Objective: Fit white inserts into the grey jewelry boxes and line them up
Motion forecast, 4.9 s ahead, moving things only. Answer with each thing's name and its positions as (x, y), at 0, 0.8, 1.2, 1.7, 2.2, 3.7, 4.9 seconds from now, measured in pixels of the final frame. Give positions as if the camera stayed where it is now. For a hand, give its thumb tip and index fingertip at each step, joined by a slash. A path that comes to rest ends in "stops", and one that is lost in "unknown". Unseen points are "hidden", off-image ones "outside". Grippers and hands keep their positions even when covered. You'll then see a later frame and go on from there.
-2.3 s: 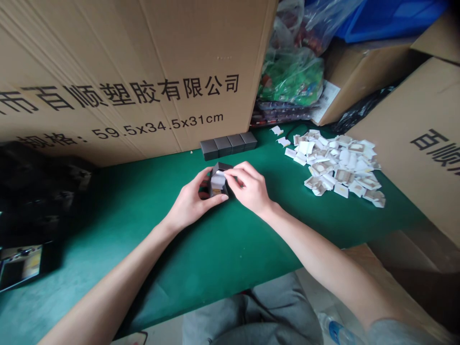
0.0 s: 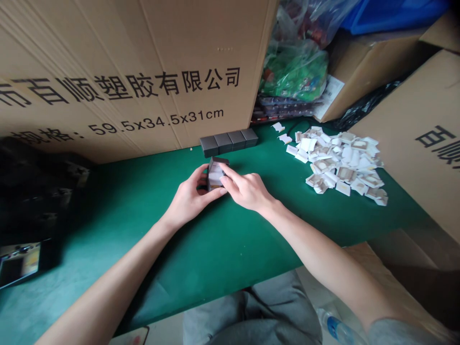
right hand: (223, 180)/(220, 165) (220, 183)/(216, 165) (219, 184)/(215, 168) (219, 183)/(215, 169) (243, 159)/(238, 169) (242, 173)/(230, 163) (232, 182)/(229, 171)

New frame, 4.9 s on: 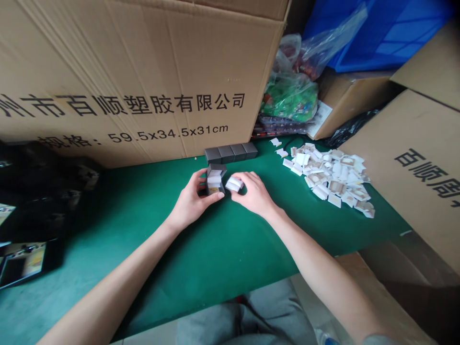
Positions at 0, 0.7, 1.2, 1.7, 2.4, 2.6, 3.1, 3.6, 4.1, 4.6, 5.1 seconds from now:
grey hinged jewelry box: (215, 181) (219, 182) (221, 184) (215, 179) (216, 181) (219, 183) (222, 184) stops
white slotted ring cushion insert: (234, 184) (224, 190) (219, 189) (214, 185) (215, 186) (218, 189) (220, 191) (221, 193) stops
left hand: (224, 194)/(210, 171) (226, 198)/(214, 170) (225, 198)/(215, 169) (219, 193)/(210, 167) (222, 195)/(210, 169) (224, 197)/(212, 171) (226, 200)/(216, 174) (226, 201)/(217, 176) stops
right hand: (234, 191)/(231, 180) (229, 197)/(219, 184) (226, 196)/(216, 188) (222, 193)/(221, 185) (223, 189)/(224, 180) (225, 187)/(226, 180) stops

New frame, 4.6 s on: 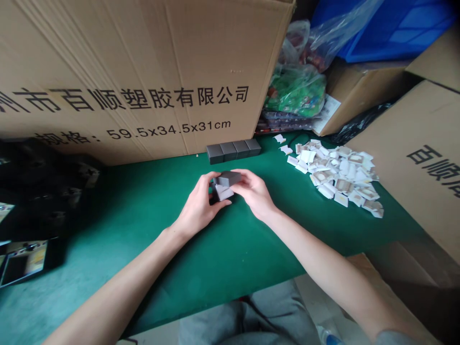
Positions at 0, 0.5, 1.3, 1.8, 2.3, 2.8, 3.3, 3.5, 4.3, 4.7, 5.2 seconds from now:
white slotted ring cushion insert: (224, 193) (224, 193) (222, 190) (223, 191) (223, 191) (223, 192) (223, 192) (224, 193) (222, 190) (224, 185) (224, 183)
left hand: (229, 201)/(220, 177) (230, 202)/(220, 177) (229, 200)/(217, 175) (229, 200)/(217, 176) (229, 200)/(217, 176) (229, 200)/(218, 175) (229, 201)/(218, 176) (229, 201)/(219, 177) (231, 201)/(216, 175) (229, 197)/(214, 164) (224, 189)/(219, 172)

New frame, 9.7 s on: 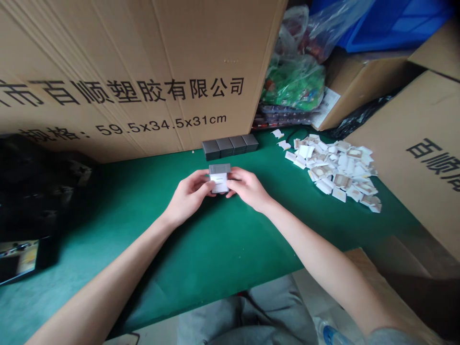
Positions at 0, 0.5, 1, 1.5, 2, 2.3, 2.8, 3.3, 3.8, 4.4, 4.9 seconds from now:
left hand: (218, 182)/(217, 174) (217, 184)/(216, 178) (220, 185)/(216, 182) (221, 187)/(215, 183) (221, 189)/(216, 183) (220, 186)/(216, 181) (219, 181)/(220, 176) (220, 183)/(222, 178) (221, 185)/(223, 178) (221, 184)/(220, 174) (221, 185)/(220, 176)
right hand: (224, 183)/(220, 172) (224, 185)/(219, 175) (220, 183)/(218, 179) (219, 185)/(218, 181) (222, 185)/(219, 182) (222, 181)/(219, 179) (224, 179)/(220, 172) (220, 183)/(218, 174) stops

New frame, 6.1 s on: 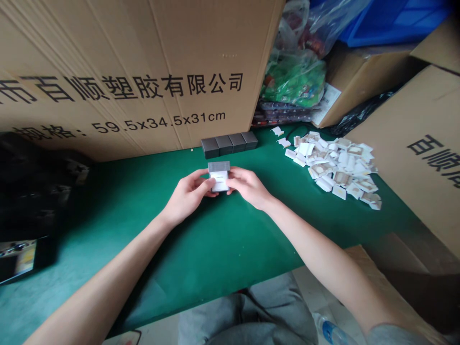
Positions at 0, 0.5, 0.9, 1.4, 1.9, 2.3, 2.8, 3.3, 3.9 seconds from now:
left hand: (217, 179)/(216, 171) (216, 178)/(217, 170) (216, 177)/(218, 171) (216, 178)/(219, 171) (216, 182)/(218, 170) (218, 185)/(219, 172) (219, 181)/(217, 167) (225, 199)/(214, 155) (228, 202)/(220, 169)
right hand: (224, 182)/(216, 171) (224, 182)/(215, 174) (223, 183)/(215, 174) (223, 184)/(216, 173) (224, 184)/(216, 173) (225, 187)/(217, 175) (225, 178)/(218, 172) (225, 174)/(218, 174) (227, 171)/(225, 184)

